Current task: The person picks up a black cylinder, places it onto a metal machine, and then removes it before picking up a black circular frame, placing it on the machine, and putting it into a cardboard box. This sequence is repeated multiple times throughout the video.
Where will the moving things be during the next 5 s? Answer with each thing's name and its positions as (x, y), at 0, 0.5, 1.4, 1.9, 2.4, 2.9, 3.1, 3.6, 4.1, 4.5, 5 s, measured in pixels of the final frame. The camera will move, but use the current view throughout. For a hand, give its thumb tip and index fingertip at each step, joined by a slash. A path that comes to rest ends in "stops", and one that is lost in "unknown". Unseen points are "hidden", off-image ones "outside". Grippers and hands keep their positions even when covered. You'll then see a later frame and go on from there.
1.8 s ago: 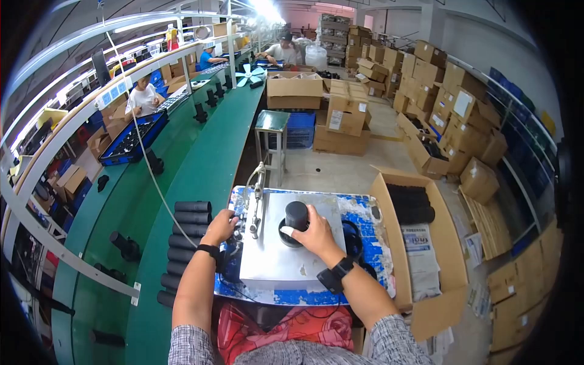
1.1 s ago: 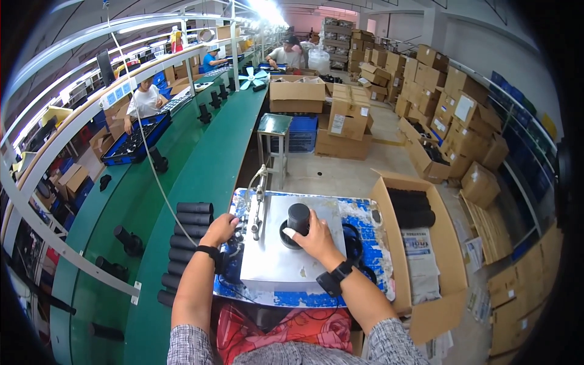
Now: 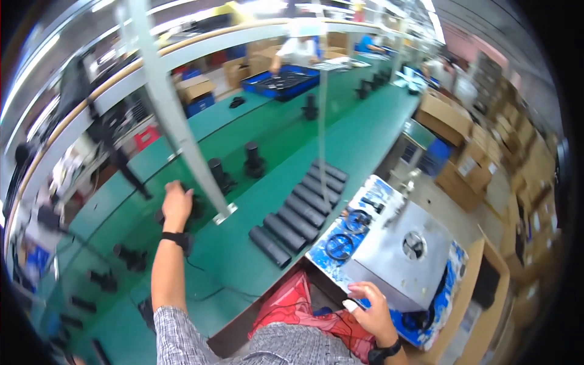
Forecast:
black cylinder with ring frame: (177, 210) hidden hidden (235, 201) stops
black circular frame: hidden (421, 312) (378, 311) (375, 281) (366, 292) (384, 271) (399, 247) (403, 236) stops
left hand: (189, 191)/(176, 184) (174, 178)/(161, 168) (381, 318)/(386, 305) (378, 293)/(376, 277) (368, 300)/(370, 283) (380, 274)/(376, 259) (401, 250)/(397, 237) (403, 235)/(399, 224) (353, 201)/(355, 193) (351, 196)/(357, 188) (399, 252)/(407, 245)
right hand: (346, 304)/(351, 291) (437, 311)/(439, 308) (401, 317)/(401, 306) (386, 295)/(400, 278) (386, 298)/(390, 281) (390, 281)/(407, 262) (405, 255)/(420, 241) (411, 245)/(420, 232) (398, 253)/(420, 230) (395, 253)/(417, 231) (410, 237)/(419, 227)

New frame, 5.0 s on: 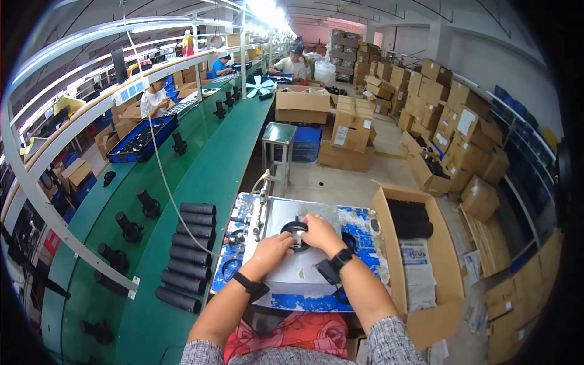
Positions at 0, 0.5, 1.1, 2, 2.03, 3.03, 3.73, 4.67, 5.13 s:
black cylinder: (111, 284) (111, 284) (111, 284) (102, 259) (103, 256) (313, 219) (295, 222) stops
left hand: (292, 250)/(296, 240) (294, 250)/(296, 243) (285, 259)/(287, 237) (113, 253)/(108, 252) (113, 250)/(108, 249) (270, 266)/(267, 253) (271, 269)/(270, 257) (252, 253)/(253, 243) (241, 219)/(238, 218)
right hand: (300, 232)/(304, 218) (307, 232)/(308, 222) (313, 232)/(316, 221) (320, 270)/(322, 268) (320, 271)/(322, 269) (313, 221)/(320, 208) (293, 231)/(306, 213) (296, 236)/(305, 217) (293, 236)/(306, 219)

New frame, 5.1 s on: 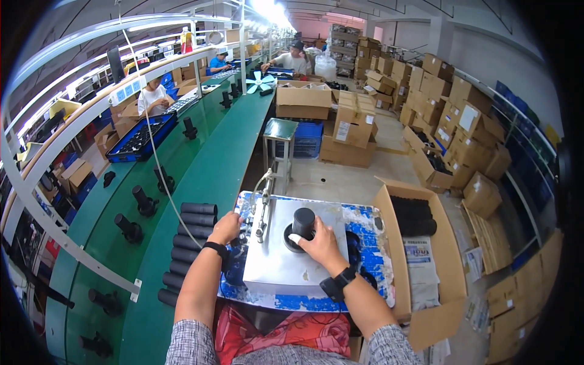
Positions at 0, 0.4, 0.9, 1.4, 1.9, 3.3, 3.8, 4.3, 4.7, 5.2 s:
black cylinder: (303, 224) (376, 168) (242, 319) (150, 265) (123, 254) (130, 232) stops
black circular frame: (297, 238) (342, 178) (240, 290) (150, 258) (127, 258) (137, 238) stops
black circular frame: (365, 275) (365, 275) (365, 275) (365, 275) (365, 275) (290, 313) (281, 313) (293, 287) (295, 231) (298, 235)
left hand: (242, 220)/(239, 218) (224, 239)/(221, 228) (262, 336)/(255, 323) (164, 267)/(142, 253) (115, 241)/(104, 232) (288, 323)/(290, 314) (279, 312)/(272, 302) (288, 291)/(275, 281) (294, 233)/(285, 225) (274, 236)/(272, 228)
right hand: (296, 237)/(309, 220) (358, 180)/(373, 155) (255, 320)/(254, 315) (271, 300)/(273, 289) (368, 295)/(371, 291) (309, 310)/(307, 299) (295, 314)/(295, 301) (297, 290)/(308, 272) (305, 235)/(312, 222) (299, 247)/(309, 224)

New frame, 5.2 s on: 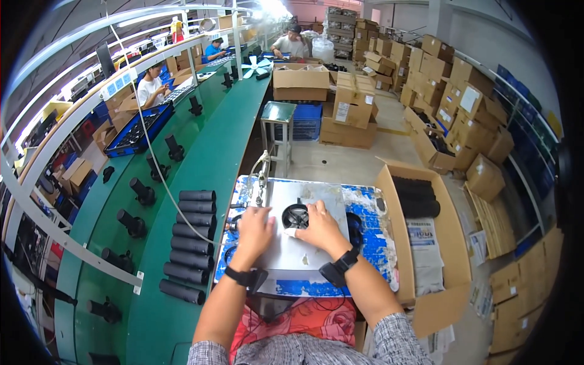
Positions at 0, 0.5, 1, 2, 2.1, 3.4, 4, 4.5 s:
black cylinder: outside outside outside outside outside (259, 281) (296, 210) (296, 211)
left hand: (272, 220)/(269, 211) (231, 210)/(233, 200) (288, 241)/(292, 229) (297, 230)/(299, 224) (288, 241)/(290, 228) (274, 279)/(260, 254) (276, 256)/(274, 248) (276, 256)/(277, 251)
right hand: (297, 230)/(308, 206) (293, 236)/(309, 208) (300, 225)/(309, 205) (307, 213)/(310, 202) (310, 210)/(314, 200) (266, 279)/(274, 247) (297, 214)/(312, 194) (299, 221)/(303, 196)

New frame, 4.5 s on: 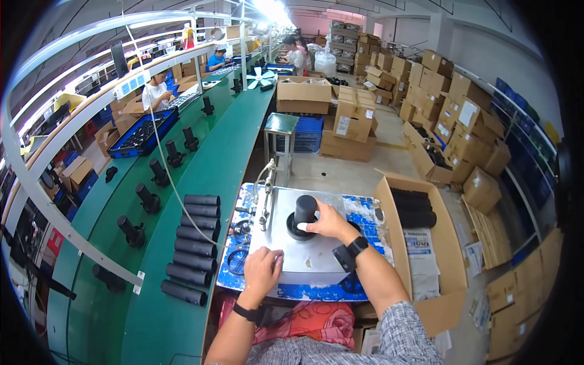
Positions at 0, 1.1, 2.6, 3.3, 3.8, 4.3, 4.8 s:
black cylinder: (305, 213) (307, 211) (127, 314) (98, 288) (119, 275) stops
black circular frame: (301, 226) (301, 226) (140, 317) (109, 291) (128, 280) stops
black circular frame: hidden hidden hidden (357, 279) (372, 280) (310, 284) (290, 291)
left hand: (281, 259)/(281, 255) (243, 212)/(242, 210) (139, 312)/(113, 302) (102, 290)/(84, 285) (288, 320)/(293, 313) (303, 293)/(301, 285) (285, 295)/(277, 282)
right hand: (303, 227)/(307, 204) (298, 225)/(309, 208) (329, 294)/(335, 278) (362, 295)/(365, 286) (369, 298)/(370, 293) (324, 305)/(323, 300) (306, 295)/(304, 279)

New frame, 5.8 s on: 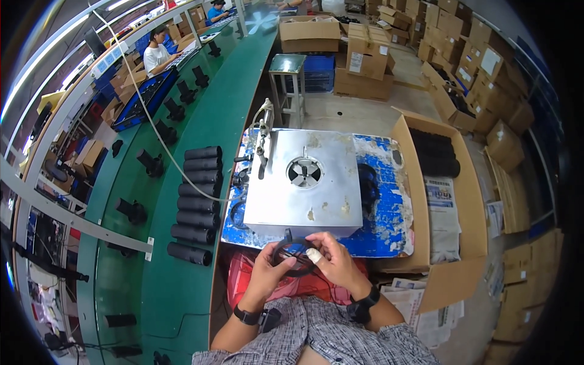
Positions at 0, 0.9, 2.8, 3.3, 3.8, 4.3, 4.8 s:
black circular frame: (294, 256) (302, 164) (302, 171) (308, 170) (308, 170) (298, 173) (298, 173)
black cylinder: (120, 320) (120, 320) (120, 320) (120, 320) (120, 320) (120, 320) (189, 272)
left hand: (295, 261)/(289, 244) (299, 167)/(290, 157) (298, 186)/(303, 175) (303, 185)/(304, 180) (290, 198)/(292, 182) (113, 295)/(101, 287) (216, 286)/(200, 261)
right hand: (308, 257)/(310, 236) (310, 171)/(320, 155) (304, 165)/(309, 149) (314, 167)/(317, 154) (320, 159)/(324, 148) (338, 208)/(338, 200) (267, 272)/(264, 246)

